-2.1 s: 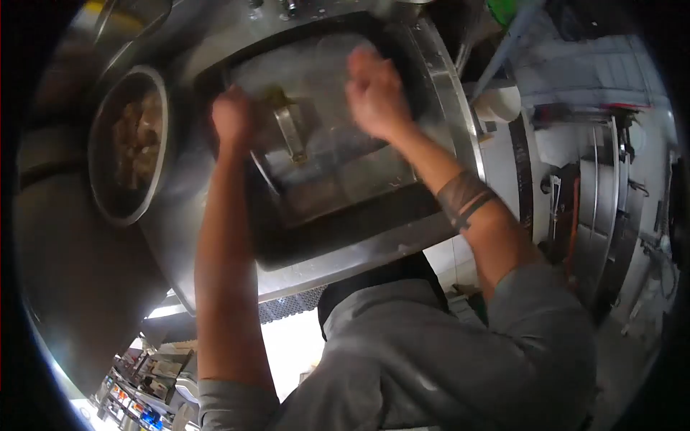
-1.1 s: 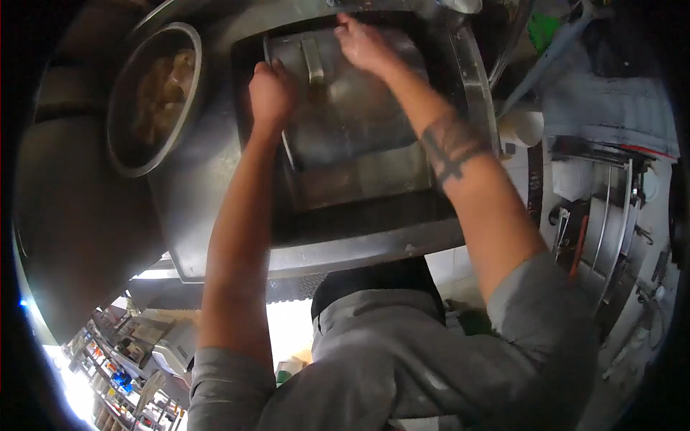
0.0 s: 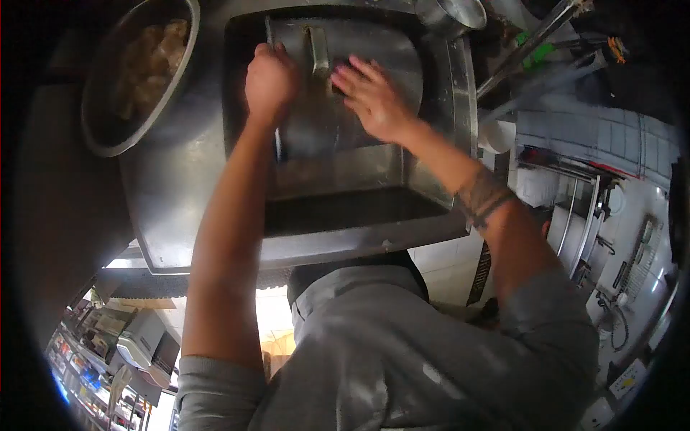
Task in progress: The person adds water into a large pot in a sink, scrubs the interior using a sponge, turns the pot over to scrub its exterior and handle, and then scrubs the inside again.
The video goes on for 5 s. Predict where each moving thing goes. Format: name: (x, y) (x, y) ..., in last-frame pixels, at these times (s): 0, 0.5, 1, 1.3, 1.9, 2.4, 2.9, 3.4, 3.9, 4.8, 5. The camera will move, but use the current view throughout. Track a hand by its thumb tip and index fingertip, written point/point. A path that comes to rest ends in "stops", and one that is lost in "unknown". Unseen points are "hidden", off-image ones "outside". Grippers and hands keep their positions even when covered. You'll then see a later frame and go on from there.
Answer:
dark scouring sponge: (343, 80) (362, 28) (396, 92) (358, 85) (351, 41) (319, 135) (299, 119) (291, 81) (301, 40) (311, 106) (384, 69)
left hand: (283, 44)/(276, 60) (291, 46)/(279, 58) (294, 44)/(281, 59) (293, 52)/(279, 56) (283, 43)/(279, 52) (280, 32)/(284, 44) (293, 152)/(288, 141) (301, 156)/(294, 143) (292, 151)/(288, 147) (293, 149)/(285, 145) (286, 89)/(280, 91)
right hand: (348, 100)/(334, 79) (353, 45)/(353, 26) (383, 113)/(384, 95) (363, 91)/(367, 74) (351, 68)/(340, 47) (318, 157)/(300, 136) (276, 151)/(279, 114) (270, 107)/(273, 72) (263, 59)/(282, 31) (310, 121)/(309, 103) (390, 79)/(375, 54)

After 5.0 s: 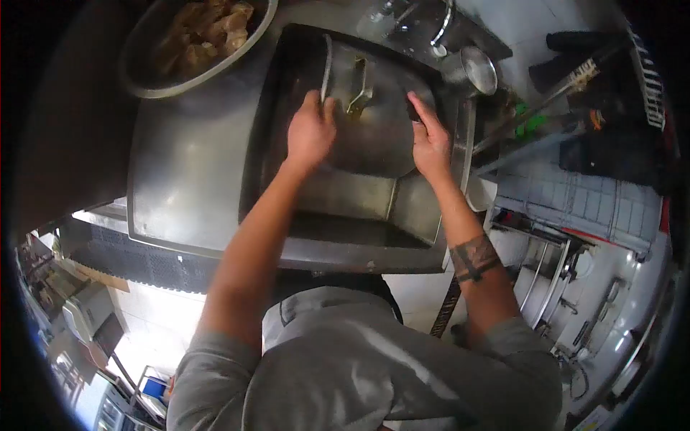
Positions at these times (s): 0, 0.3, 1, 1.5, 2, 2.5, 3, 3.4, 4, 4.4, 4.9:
large steel stockpot: (372, 108) (368, 101) (367, 95) (367, 96) (368, 97) (374, 100) (380, 105) (386, 108) (372, 125) (363, 122) (362, 125)
dark scouring sponge: (414, 110) (384, 104) (369, 87) (370, 89) (370, 93) (383, 106) (373, 61) (374, 69) (401, 100) (367, 90) (336, 102)
right hand: (416, 119)/(411, 96) (390, 118)/(377, 86) (373, 133)/(351, 91) (374, 130)/(354, 92) (372, 133)/(355, 91) (377, 128)/(371, 97) (362, 66)/(370, 50) (366, 90)/(378, 68) (380, 111)/(397, 94) (342, 105)/(350, 86) (312, 114)/(318, 93)

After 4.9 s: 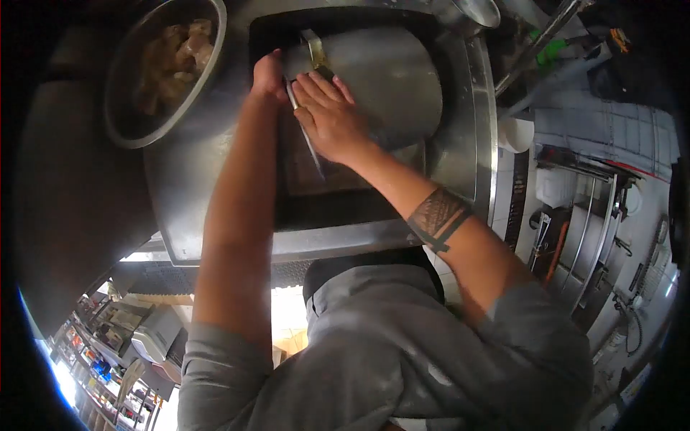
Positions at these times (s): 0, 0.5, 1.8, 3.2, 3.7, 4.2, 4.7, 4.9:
dark scouring sponge: (319, 84) (310, 82) (444, 63) (400, 85) (416, 44) (358, 50) (349, 96) (355, 96)
left hand: (281, 49)/(294, 51) (283, 58)/(287, 62) (272, 51)/(269, 56) (303, 112)/(335, 120) (305, 98)/(318, 96) (279, 103)/(290, 103) (273, 95)/(282, 85) (268, 92)/(275, 86)
right hand: (296, 105)/(297, 81) (296, 103)/(294, 81) (429, 75)/(439, 54) (377, 100)/(380, 74) (401, 45)/(406, 27) (342, 64)/(341, 45) (332, 110)/(334, 84) (417, 83)/(421, 68)

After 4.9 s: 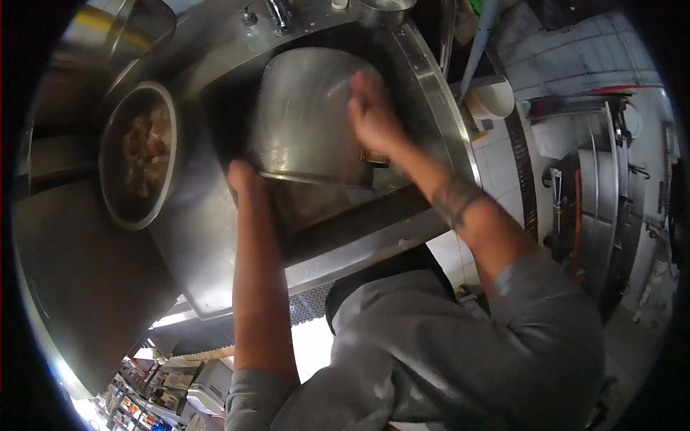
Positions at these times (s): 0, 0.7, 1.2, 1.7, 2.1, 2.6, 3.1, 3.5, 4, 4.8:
large steel stockpot: (317, 116) (317, 116) (317, 120) (310, 120) (309, 126) (313, 120) (309, 124) (300, 109) (311, 113) (314, 110)
dark scouring sponge: (297, 131) (315, 122) (360, 47) (314, 49) (300, 54) (306, 90) (286, 68) (239, 115) (242, 107) (248, 94)
left hand: (235, 149)/(241, 141) (235, 147)/(244, 138) (242, 146)/(253, 141) (266, 159)/(276, 169) (264, 157)/(273, 166) (294, 161)/(311, 172) (250, 132)/(262, 131) (279, 148)/(273, 156) (284, 153)/(273, 152) (288, 170)/(277, 166)
right hand: (353, 95)/(356, 78) (308, 151)/(304, 121) (340, 47)/(360, 32) (304, 57)/(312, 48) (296, 68)/(297, 59) (307, 107)/(301, 88) (273, 71)/(278, 68) (230, 135)/(234, 106) (228, 113)/(230, 87) (234, 126)/(233, 89)

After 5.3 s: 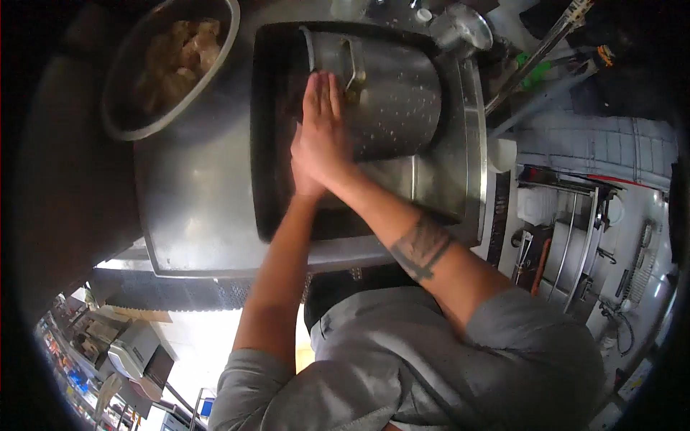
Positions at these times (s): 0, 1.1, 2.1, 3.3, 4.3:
large steel stockpot: (373, 97) (361, 81) (371, 87) (377, 109) (353, 93)
dark scouring sponge: (328, 88) (355, 73) (384, 68) (367, 112) (455, 13)
left hand: (327, 139)/(310, 123) (322, 90)/(313, 100) (325, 86)/(317, 97) (311, 65)/(301, 75) (397, 143)/(392, 131)
right hand: (303, 119)/(316, 80) (360, 109)/(338, 64) (369, 92)/(377, 56) (355, 134)/(360, 106) (450, 18)/(461, 6)

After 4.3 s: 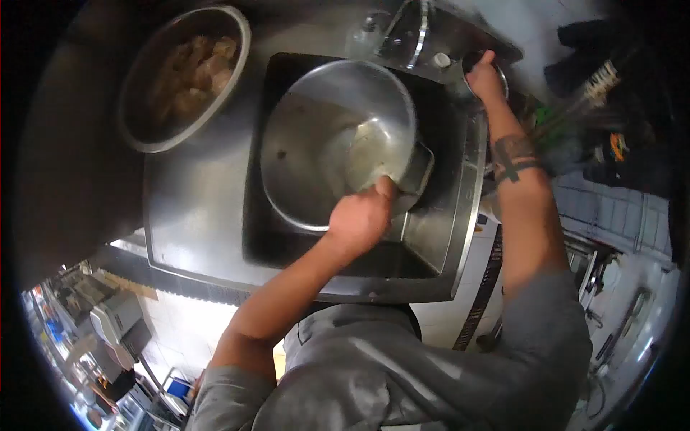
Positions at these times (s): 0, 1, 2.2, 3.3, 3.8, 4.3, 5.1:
large steel stockpot: (343, 147) (330, 152) (340, 160) (347, 165) (345, 173) (347, 172) (361, 178)
dark scouring sponge: (474, 62) hidden (333, 229) (328, 240) (363, 230) (371, 110) (381, 122)
left hand: (376, 203)/(373, 191) (274, 153)/(260, 129) (286, 180)/(280, 172) (283, 163)/(267, 135) (284, 160)/(278, 126) (297, 159)/(302, 121) (314, 158)/(322, 124)
right hand: (468, 68)/(483, 54) (369, 208)/(386, 200) (331, 235)/(331, 226) (318, 248)/(321, 229) (351, 233)/(358, 223) (387, 120)/(366, 114) (390, 142)/(385, 135)

